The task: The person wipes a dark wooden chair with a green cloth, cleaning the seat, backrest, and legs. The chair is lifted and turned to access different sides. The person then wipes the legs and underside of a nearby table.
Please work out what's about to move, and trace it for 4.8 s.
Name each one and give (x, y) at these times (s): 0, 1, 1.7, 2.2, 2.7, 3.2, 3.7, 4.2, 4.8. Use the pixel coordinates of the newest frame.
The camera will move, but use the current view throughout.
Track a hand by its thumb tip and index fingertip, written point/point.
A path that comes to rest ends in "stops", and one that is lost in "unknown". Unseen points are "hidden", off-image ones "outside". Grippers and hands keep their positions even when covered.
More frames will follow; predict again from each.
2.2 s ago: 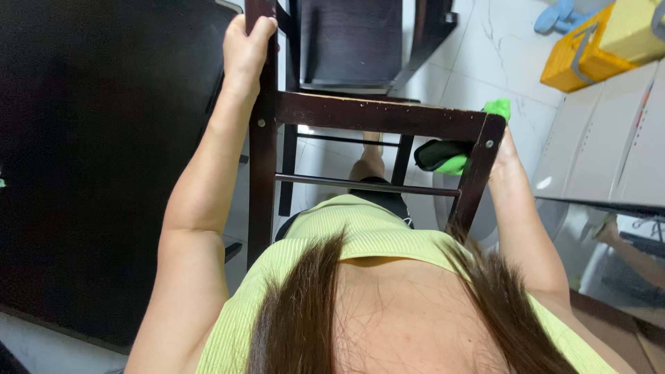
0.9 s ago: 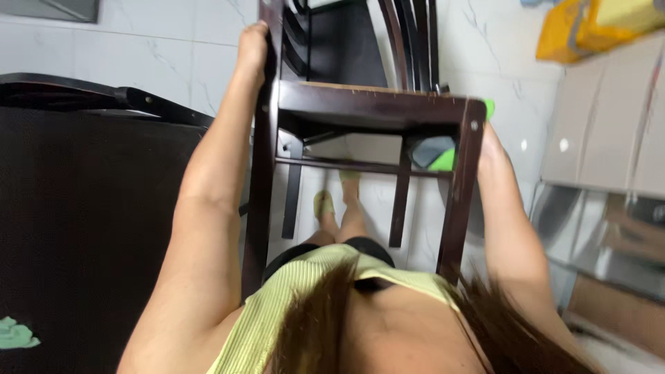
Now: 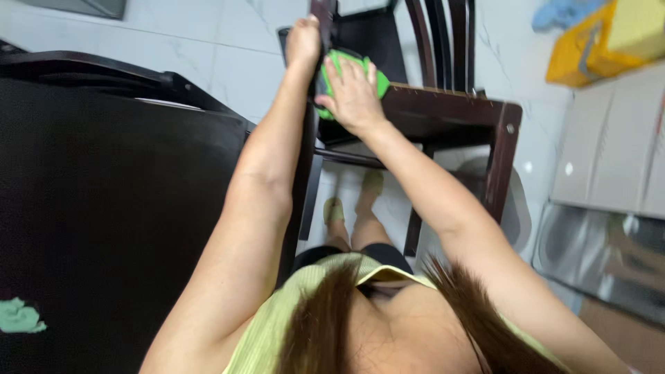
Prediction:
dark wooden chair: (405, 114) (418, 125) (393, 117) (419, 132) (414, 133) (416, 137) (431, 131) (433, 118) (449, 121)
green and gray cloth: (351, 79) (300, 160) (317, 49) (298, 126) (290, 234) (285, 237) (319, 116) (379, 163) (448, 176)
left hand: (312, 15)/(313, 27) (289, 216)/(278, 209) (420, 224)/(389, 217) (507, 252)/(487, 236) (509, 258)/(487, 237) (505, 256)/(484, 236) (507, 254)/(484, 230) (495, 242)/(469, 251) (475, 314)/(451, 336)
right hand: (322, 101)/(334, 58) (306, 177)/(294, 179) (318, 57)/(302, 42) (295, 157)/(277, 160) (311, 228)/(275, 241) (304, 255)/(270, 257) (337, 152)/(313, 139) (377, 165)/(364, 159) (454, 182)/(434, 172)

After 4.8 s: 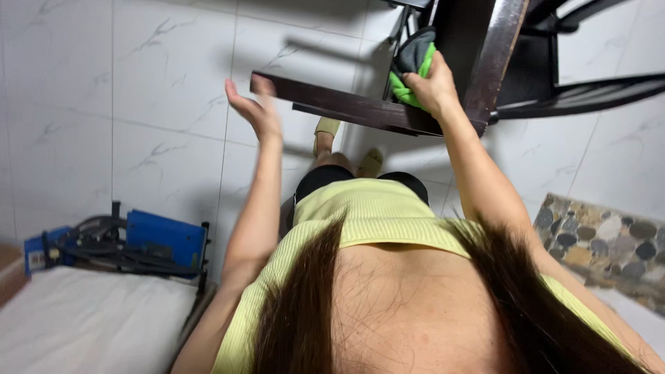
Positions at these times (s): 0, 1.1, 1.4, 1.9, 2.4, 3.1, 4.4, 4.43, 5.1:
dark wooden chair: (478, 52) (452, 65) (457, 79) (447, 71) (462, 61) (469, 45) outside outside outside
green and gray cloth: (412, 69) (367, 102) (295, 78) (451, 107) (448, 106) (465, 94) outside outside outside
left hand: (267, 83)/(235, 75) (242, 66)/(273, 72) (248, 71)/(270, 72) (265, 76)/(272, 72) (266, 78)/(273, 76) (266, 78)/(273, 77) (481, 82)/(499, 22) (504, 67)/(522, 4) (528, 36)/outside
right hand: (405, 74)/(416, 52) (358, 129)/(365, 92) (278, 91)/(274, 73) (453, 133)/(455, 107) (439, 139)/(451, 106) (465, 121)/(490, 100) outside outside outside

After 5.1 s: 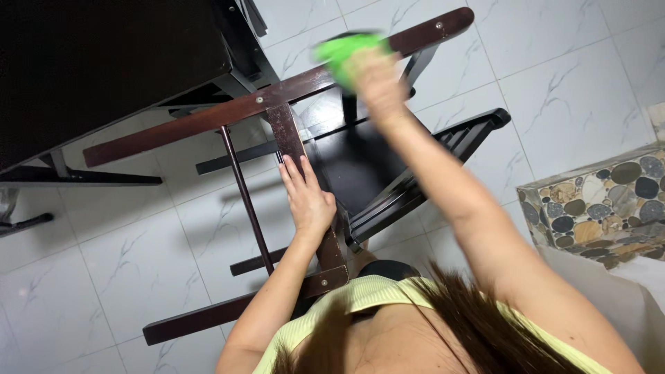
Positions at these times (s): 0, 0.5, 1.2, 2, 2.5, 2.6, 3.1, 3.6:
dark wooden chair: (296, 156) (290, 149) (292, 159) (296, 203) (288, 202) (287, 208) (275, 207) (277, 206)
green and gray cloth: (350, 57) (304, 77) (315, 69) (299, 131) (312, 226) (310, 201) (311, 201) (307, 184)
left hand: (323, 193)/(300, 155) (325, 194)/(300, 156) (329, 206)/(294, 166) (293, 297)/(299, 278) (293, 295)/(298, 280) (293, 295)/(299, 280) (276, 299)/(281, 281) (263, 291)/(267, 269)
right hand: (377, 86)/(363, 58) (332, 98)/(306, 78) (322, 85)/(304, 60) (282, 129)/(283, 101) (310, 238)/(303, 212) (301, 216)/(302, 189) (299, 205)/(301, 191) (293, 184)/(292, 180)

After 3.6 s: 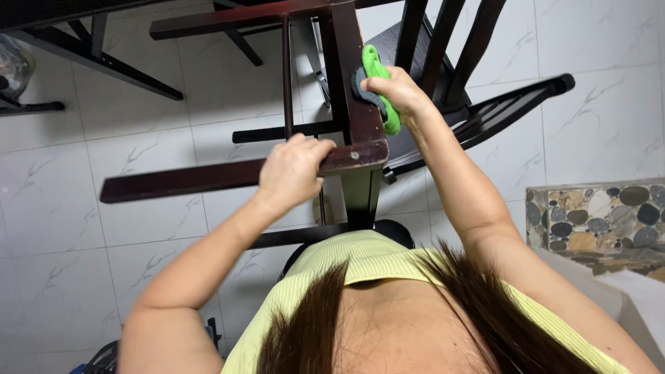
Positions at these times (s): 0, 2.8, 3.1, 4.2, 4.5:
green and gray cloth: (376, 88) (436, 171) (433, 171) (317, 2) outside
left hand: (319, 171)/(330, 149) outside (294, 3)/outside (306, 33)/(279, 13) (356, 109)/(328, 87)
right hand: (363, 83)/(361, 82) (437, 168)/(430, 160) (432, 166)/(434, 161) (310, 11)/outside (311, 14)/outside

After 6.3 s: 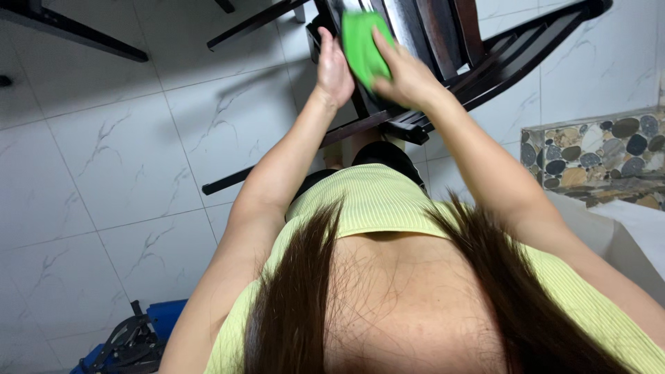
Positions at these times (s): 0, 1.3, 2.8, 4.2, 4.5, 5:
dark wooden chair: (400, 42) (382, 71) (340, 91) (363, 76) (364, 79) (374, 66)
green and gray cloth: (367, 47) (384, 104) (306, 144) (339, 136) (336, 132) (338, 129)
left hand: (321, 26)/(361, 19) (280, 151)/(266, 132) (196, 167)/(212, 156) (267, 175)/(267, 158) stops
right hand: (374, 83)/(373, 26) (395, 123)/(384, 98) (292, 160)/(284, 151) (376, 139)/(351, 117) (318, 136)/(322, 126) (330, 128)/(331, 127)

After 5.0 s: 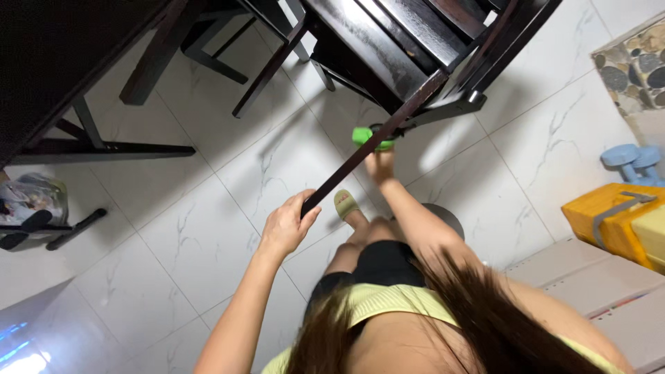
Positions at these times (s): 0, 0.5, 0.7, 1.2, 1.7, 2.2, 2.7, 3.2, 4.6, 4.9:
dark wooden chair: (384, 47) (393, 38) (394, 40) (395, 45) (378, 38) (312, 6) (320, 16) (333, 14) (359, 15) (346, 18)
green and gray cloth: (374, 136) (421, 133) (420, 107) (373, 99) (391, 104) (362, 52) outside (139, 40) (449, 34) (417, 36)
left hand: (316, 208)/(310, 191) (319, 206)/(310, 191) (318, 206)/(308, 194) (321, 205)/(311, 192) (319, 208)/(311, 197) (315, 207)/(304, 190) (139, 126)/(126, 124) (113, 89)/(141, 84) (342, 188)/(335, 164) (346, 197)/(341, 177)
right hand: (365, 139)/(366, 137) (424, 135)/(436, 116) (404, 116)/(432, 94) (401, 106)/(402, 101) (411, 102)/(407, 91) (355, 41)/(350, 20) outside (172, 45)/(137, 34) (454, 21)/(454, 12) (419, 27)/(409, 34)

